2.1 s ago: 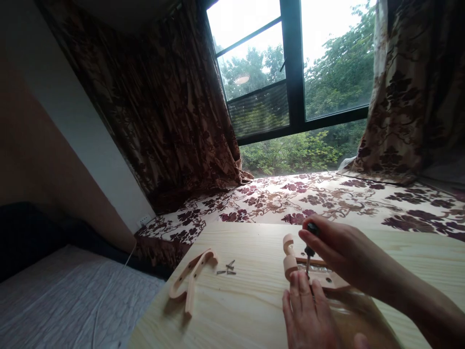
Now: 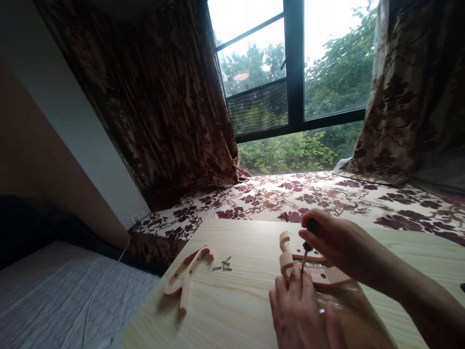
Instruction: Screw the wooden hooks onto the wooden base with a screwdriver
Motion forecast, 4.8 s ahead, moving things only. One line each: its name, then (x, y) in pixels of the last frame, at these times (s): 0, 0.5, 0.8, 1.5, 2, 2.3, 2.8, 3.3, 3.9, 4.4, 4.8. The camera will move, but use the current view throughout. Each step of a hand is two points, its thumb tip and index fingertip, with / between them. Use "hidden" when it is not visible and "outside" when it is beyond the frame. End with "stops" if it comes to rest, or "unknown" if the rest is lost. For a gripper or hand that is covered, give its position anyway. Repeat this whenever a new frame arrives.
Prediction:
wooden base with attached hooks: (331, 306) (334, 311) (335, 313) (336, 317) (335, 313) (331, 308) (331, 307) (338, 303) (332, 294) (330, 293) (328, 292)
left hand: (328, 302)/(305, 271) (332, 302)/(307, 272) (319, 305)/(305, 271) (321, 307)/(305, 270) (321, 305)/(306, 272) (331, 305)/(306, 271) (325, 306)/(306, 269) (340, 310)/(314, 269) (342, 311)/(310, 268) (337, 304)/(313, 267) (337, 307)/(314, 268)
right hand: (302, 233)/(305, 232) (302, 226)/(307, 233) (304, 231)/(301, 230) (298, 229)/(305, 236) (300, 228)/(304, 234) (299, 228)/(305, 234) (299, 230)/(304, 236) (307, 225)/(313, 233) (306, 224)/(312, 233) (304, 229)/(312, 242) (302, 227)/(310, 241)

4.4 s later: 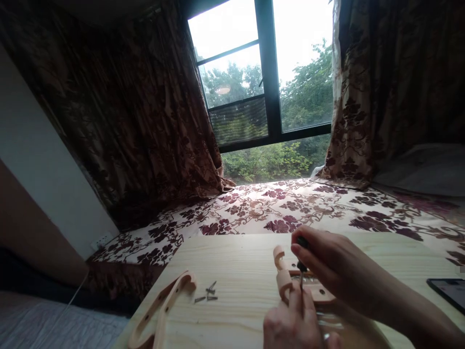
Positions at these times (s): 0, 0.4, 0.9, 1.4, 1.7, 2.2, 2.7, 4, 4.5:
wooden base with attached hooks: (328, 320) (326, 318) (328, 318) (328, 319) (328, 320) (329, 319) (329, 317) (336, 329) (336, 333)
left hand: (338, 335)/(307, 288) (338, 339)/(308, 289) (339, 336)/(309, 290) (339, 338)/(309, 290) (338, 336)/(310, 289) (341, 334)/(310, 290) (340, 337)/(309, 290) (331, 344)/(305, 293) outside/(306, 294)

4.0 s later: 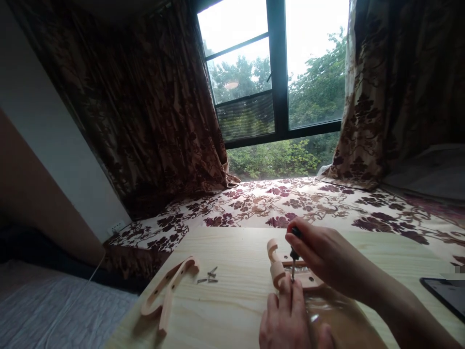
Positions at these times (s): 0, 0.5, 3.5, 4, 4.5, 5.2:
left hand: (316, 325)/(295, 280) (331, 329)/(296, 281) unknown
right hand: (288, 235)/(295, 245) (286, 242)/(296, 255) (287, 246)/(294, 253) stops

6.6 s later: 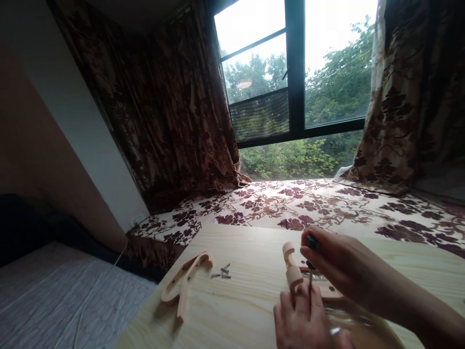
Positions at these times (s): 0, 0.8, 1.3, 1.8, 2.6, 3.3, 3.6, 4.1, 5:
right hand: (305, 249)/(317, 262) (305, 244)/(317, 254) (311, 244)/(310, 248) (310, 244)/(318, 252) (307, 239)/(316, 248) (308, 241)/(314, 252) (307, 240)/(314, 252) (307, 242)/(311, 252) (303, 244)/(317, 258)

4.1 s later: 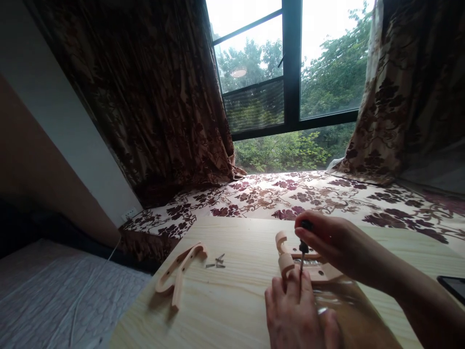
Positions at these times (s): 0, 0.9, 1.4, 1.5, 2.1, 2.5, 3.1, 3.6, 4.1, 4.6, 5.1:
black-handled screwdriver: (304, 247) (303, 250) (300, 248) (304, 249) (303, 248) (302, 250) (303, 248) (303, 247) (303, 246) (304, 246) (307, 262)
wooden base with attached hooks: (330, 305) (326, 298) (327, 302) (328, 302) (330, 306) (328, 303) (328, 301) (328, 302) (327, 303) (327, 300) (335, 318)
right hand: (297, 231)/(302, 240) (294, 234)/(307, 246) (295, 231)/(301, 237) (297, 232)/(297, 235) (296, 229)/(305, 239) (294, 233)/(296, 239) (296, 229)/(301, 237) (296, 232)/(305, 240) (298, 230)/(309, 239) (299, 229)/(308, 241) (300, 245)/(314, 258)

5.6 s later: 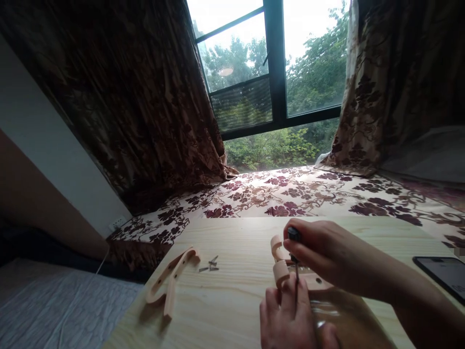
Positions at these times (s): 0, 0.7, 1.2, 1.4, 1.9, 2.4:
left hand: (332, 324)/(302, 280) (317, 321)/(301, 279) stops
right hand: (287, 245)/(303, 255) (289, 242)/(301, 250) (288, 237)/(297, 244) (287, 239)/(292, 244) stops

